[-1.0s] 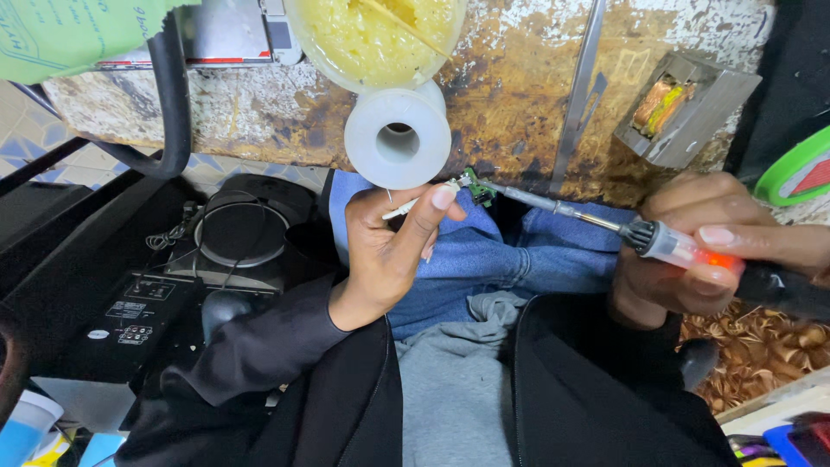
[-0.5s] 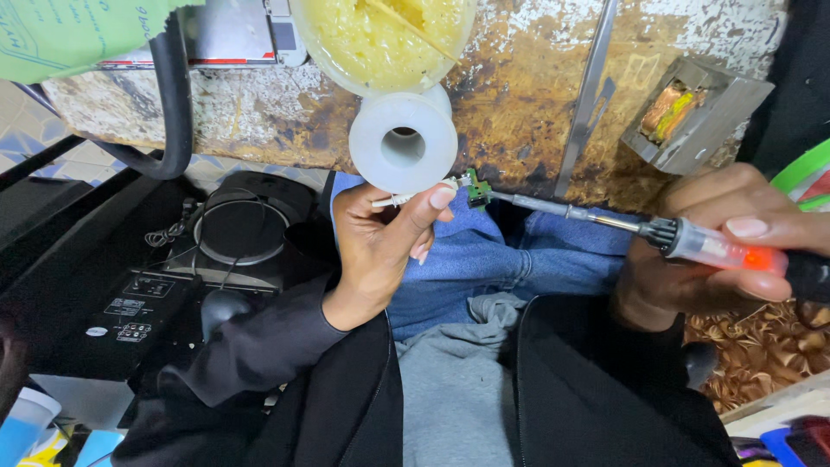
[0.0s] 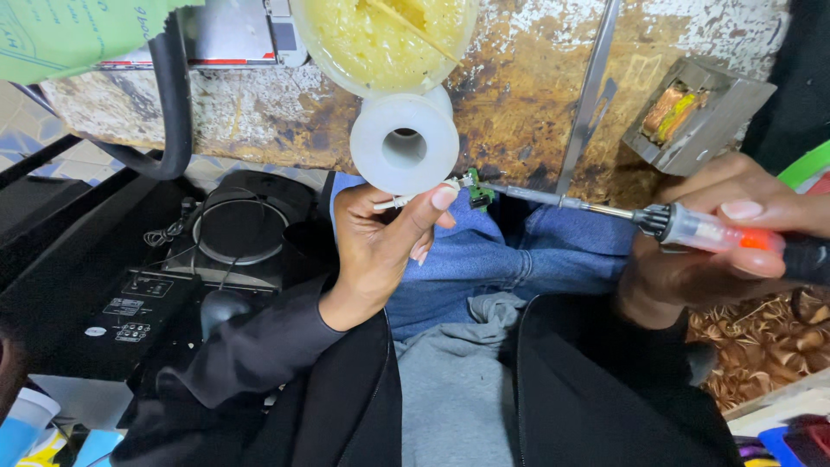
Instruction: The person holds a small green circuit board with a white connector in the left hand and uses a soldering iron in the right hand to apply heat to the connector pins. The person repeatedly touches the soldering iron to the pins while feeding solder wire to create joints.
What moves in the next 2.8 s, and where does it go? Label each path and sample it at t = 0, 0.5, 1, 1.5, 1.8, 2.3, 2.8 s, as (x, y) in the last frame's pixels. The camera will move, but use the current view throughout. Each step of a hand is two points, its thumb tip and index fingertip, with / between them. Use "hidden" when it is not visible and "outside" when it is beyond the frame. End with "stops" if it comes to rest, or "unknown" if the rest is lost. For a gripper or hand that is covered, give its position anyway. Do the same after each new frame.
right hand: (758, 273)/(727, 214) (757, 278)/(730, 221) (754, 270)/(715, 226) (741, 256)/(707, 230) (743, 262)/(708, 221) (730, 259)/(703, 241) (757, 275)/(710, 228)

